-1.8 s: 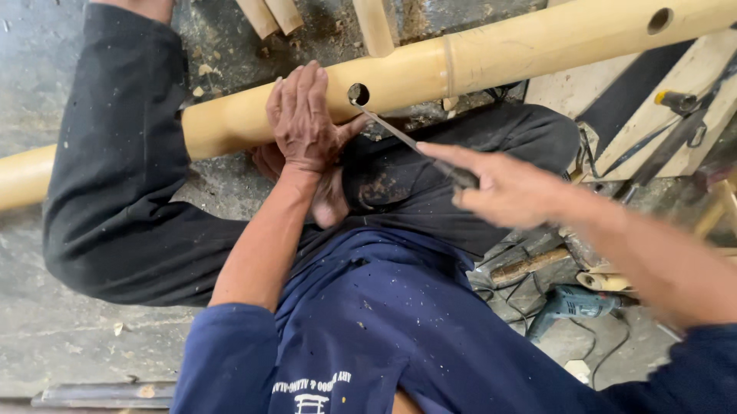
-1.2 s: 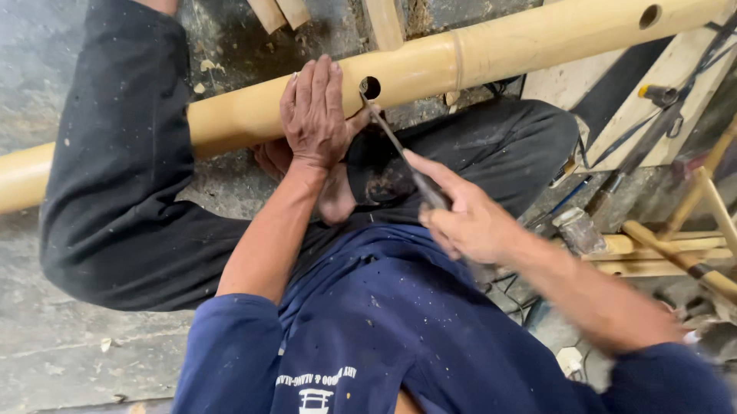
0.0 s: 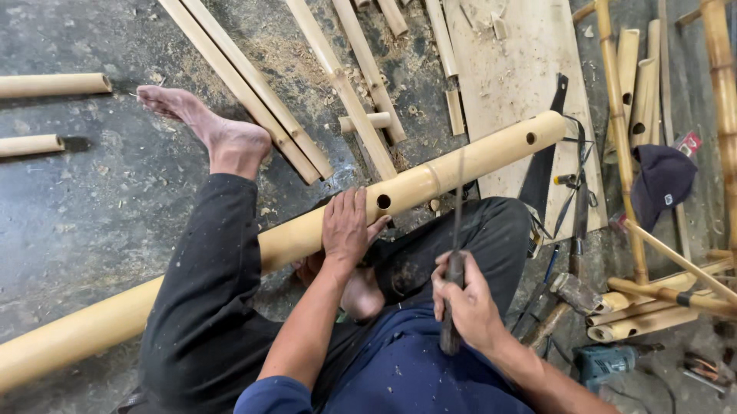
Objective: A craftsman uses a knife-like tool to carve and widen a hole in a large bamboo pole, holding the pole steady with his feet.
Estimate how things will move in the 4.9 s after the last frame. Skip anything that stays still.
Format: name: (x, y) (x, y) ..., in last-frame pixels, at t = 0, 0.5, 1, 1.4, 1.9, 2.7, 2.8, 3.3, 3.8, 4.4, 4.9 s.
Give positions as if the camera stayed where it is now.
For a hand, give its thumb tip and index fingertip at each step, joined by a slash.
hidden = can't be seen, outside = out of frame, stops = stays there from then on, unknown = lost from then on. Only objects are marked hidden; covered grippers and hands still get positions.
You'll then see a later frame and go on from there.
carving knife with dark handle: (456, 255) (467, 240) (464, 236) (462, 234) (461, 227) (401, 273) (399, 272) (419, 268) (439, 254) (432, 256) (400, 271)
left hand: (391, 225)/(363, 196) (381, 218)/(372, 208) outside/(584, 401) (258, 129)/(167, 98) (419, 239)/(407, 231) (392, 226)/(359, 194) (394, 225)/(359, 194) (398, 223)/(360, 195) (404, 217)/(363, 194) (387, 226)/(364, 193) (382, 225)/(361, 191)
right hand: (436, 290)/(435, 267) (454, 262)/(454, 248) (454, 255)/(453, 247) (452, 256)/(451, 248) (449, 261)/(452, 251) (394, 290)/(397, 248) (392, 287)/(398, 243) (417, 282)/(412, 247) (439, 272)/(424, 235) (433, 271)/(410, 231) (398, 289)/(391, 240)

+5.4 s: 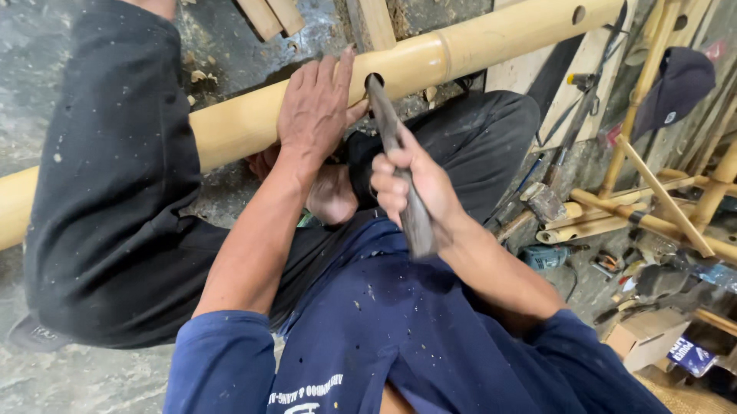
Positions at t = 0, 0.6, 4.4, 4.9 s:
carving knife with dark handle: (398, 161) (462, 136) (379, 29) (448, 22)
left hand: (373, 111)/(348, 57) (403, 104)/(352, 69) (404, 110)/(367, 104) (430, 122)/(342, 64)
right hand: (390, 164)/(391, 120) (457, 148)/(413, 107) (326, 88)/(342, 64) outside

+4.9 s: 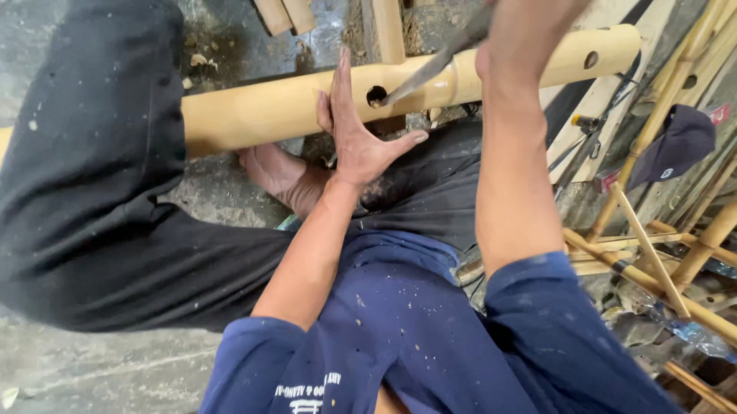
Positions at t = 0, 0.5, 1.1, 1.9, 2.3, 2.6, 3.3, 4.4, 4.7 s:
carving knife with dark handle: (461, 44) (517, 63) (572, 81) (607, 103) (603, 103) (602, 101) (597, 92) (588, 115) (585, 116)
thin bamboo stick: (298, 14) (298, 14) (298, 14) (298, 14) (298, 14) outside outside (360, 83) (357, 96)
left hand: (428, 140)/(347, 68) (408, 140)/(378, 98) (403, 134)/(383, 114) (289, 21)/outside (277, 18)/outside (303, 7)/outside outside (417, 125)/(414, 109) (420, 132)/(418, 114)

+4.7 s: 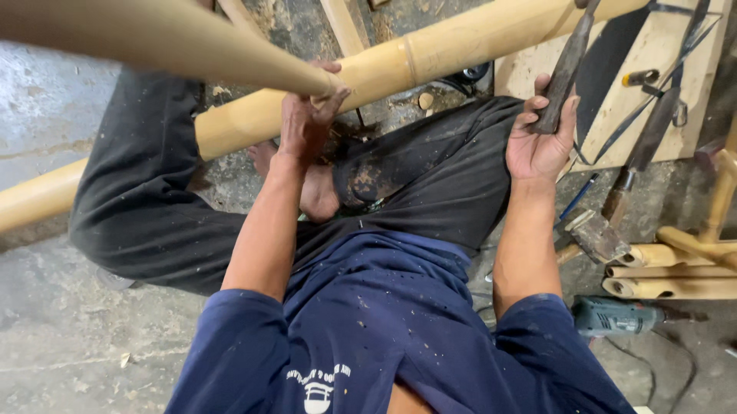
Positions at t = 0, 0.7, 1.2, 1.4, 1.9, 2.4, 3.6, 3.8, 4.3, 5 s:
carving knife with dark handle: (573, 48) (568, 65) (566, 71) (578, 63) (478, 101) (339, 176) (355, 107) (361, 133) (315, 155) (311, 148)
thin bamboo stick: (173, 34) outside outside outside (259, 25) (300, 39) stops
left hand: (346, 94)/(337, 76) (345, 97)/(332, 76) (316, 65)/(286, 57) (269, 32)/(250, 26) (272, 30)/(232, 25) (336, 114)/(296, 64) (316, 73)/(286, 62) (345, 112)/(296, 61) (327, 117)/(295, 63) (335, 109)/(290, 51)
right hand: (574, 108)/(564, 82) (546, 102)/(554, 81) (541, 109)/(549, 85) (553, 98)/(553, 80) (444, 142)/(458, 126) (320, 208)/(348, 154) (358, 132)/(343, 94) (361, 163)/(354, 119) (300, 190)/(319, 133) (293, 167)/(320, 126)

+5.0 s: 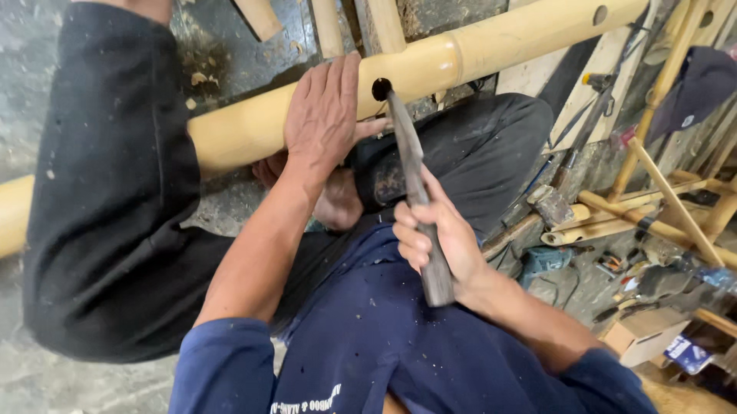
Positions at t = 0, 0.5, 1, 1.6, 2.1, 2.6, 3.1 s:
carving knife with dark handle: (417, 190) (464, 166) (480, 140) (501, 132) (468, 154) (436, 179) (419, 168)
left hand: (393, 125)/(355, 60) (404, 94)/(361, 67) (408, 96)/(366, 80) (410, 116)/(360, 73) (404, 124)/(363, 70) (380, 111)/(357, 70) (391, 103)/(360, 71)
right hand: (414, 218)/(411, 159) (469, 193)/(437, 139) (488, 170)/(438, 123) (523, 161)/(470, 125) (480, 190)/(443, 137) (435, 216)/(421, 143) (415, 163)/(416, 151)

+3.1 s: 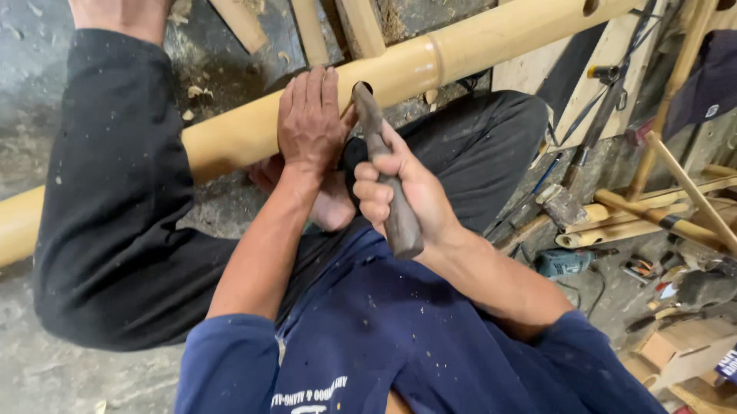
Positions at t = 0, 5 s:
carving knife with dark handle: (383, 163) (450, 42)
left hand: (365, 102)/(334, 73) (413, 115)/(389, 95)
right hand: (380, 159)/(380, 147) outside

